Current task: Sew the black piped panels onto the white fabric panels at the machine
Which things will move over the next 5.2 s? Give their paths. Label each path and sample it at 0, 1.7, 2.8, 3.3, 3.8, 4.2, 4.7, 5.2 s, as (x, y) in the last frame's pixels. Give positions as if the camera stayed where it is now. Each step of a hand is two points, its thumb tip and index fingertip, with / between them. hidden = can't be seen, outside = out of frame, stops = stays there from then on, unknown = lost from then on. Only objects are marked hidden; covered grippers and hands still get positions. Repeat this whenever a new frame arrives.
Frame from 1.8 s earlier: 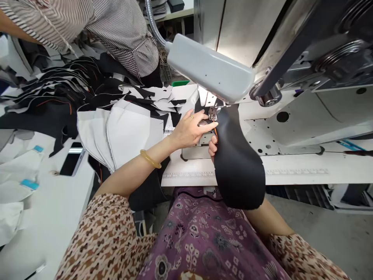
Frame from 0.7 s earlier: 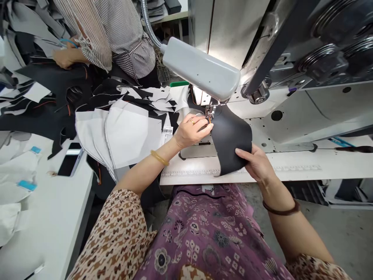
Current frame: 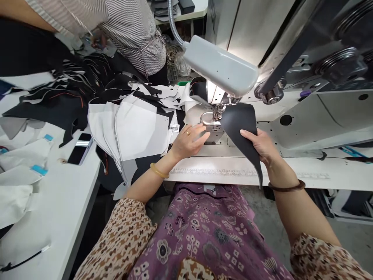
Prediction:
white fabric panel with black piped sections: (140, 132) (164, 142) (221, 179) (211, 183) (214, 165) (216, 160) (230, 157) (236, 149)
left hand: (202, 138)/(209, 134) (156, 154)/(156, 146) (186, 154)/(182, 151) (189, 154)/(189, 148) (201, 113)/(205, 111) (201, 126)/(209, 125) (207, 132)/(218, 125) (212, 134)/(221, 124)
right hand: (240, 131)/(241, 132) (213, 210)/(210, 202) (269, 202)/(273, 193) (187, 149)/(193, 151) (204, 130)/(210, 135) (214, 126)/(219, 133) (230, 109)/(237, 122) (228, 106)/(231, 110)

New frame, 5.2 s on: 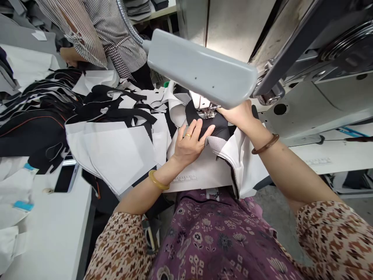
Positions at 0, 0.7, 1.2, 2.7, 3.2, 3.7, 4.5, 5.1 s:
white fabric panel with black piped sections: (234, 150) (237, 150) (237, 150) (257, 134) (257, 123) (252, 153) (264, 124) (261, 140)
left hand: (205, 138)/(213, 126) (205, 140)/(214, 130) (206, 136)/(214, 126) (211, 139)/(213, 137) (207, 133)/(214, 128) (209, 126)/(210, 125) (205, 132)/(212, 130) (213, 133)/(210, 135)
right hand: (219, 104)/(222, 109) (217, 107)/(220, 111) (223, 108)/(225, 112) (247, 152)/(238, 158) unknown

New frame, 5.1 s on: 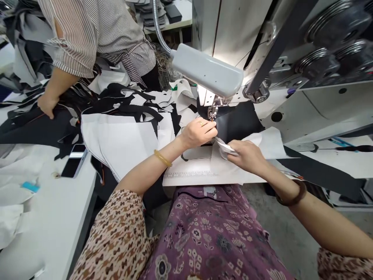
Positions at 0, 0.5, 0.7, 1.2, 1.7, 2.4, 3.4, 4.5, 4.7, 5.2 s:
white fabric panel with black piped sections: (256, 138) (253, 166) (263, 130) (247, 158) (249, 152) (269, 127) (253, 160) (253, 161) (248, 156) (264, 137)
left hand: (214, 130)/(212, 133) (213, 126)/(212, 126) (211, 131)/(217, 130) (210, 126)/(215, 123) (214, 124)/(211, 123) (210, 126)/(213, 125) (216, 125)/(210, 130) (210, 127)/(215, 125) (214, 125)/(212, 124) (212, 126)/(213, 129)
right hand: (232, 154)/(234, 155) (236, 136)/(235, 139) (227, 142)/(226, 148) (233, 131)/(231, 137) unknown

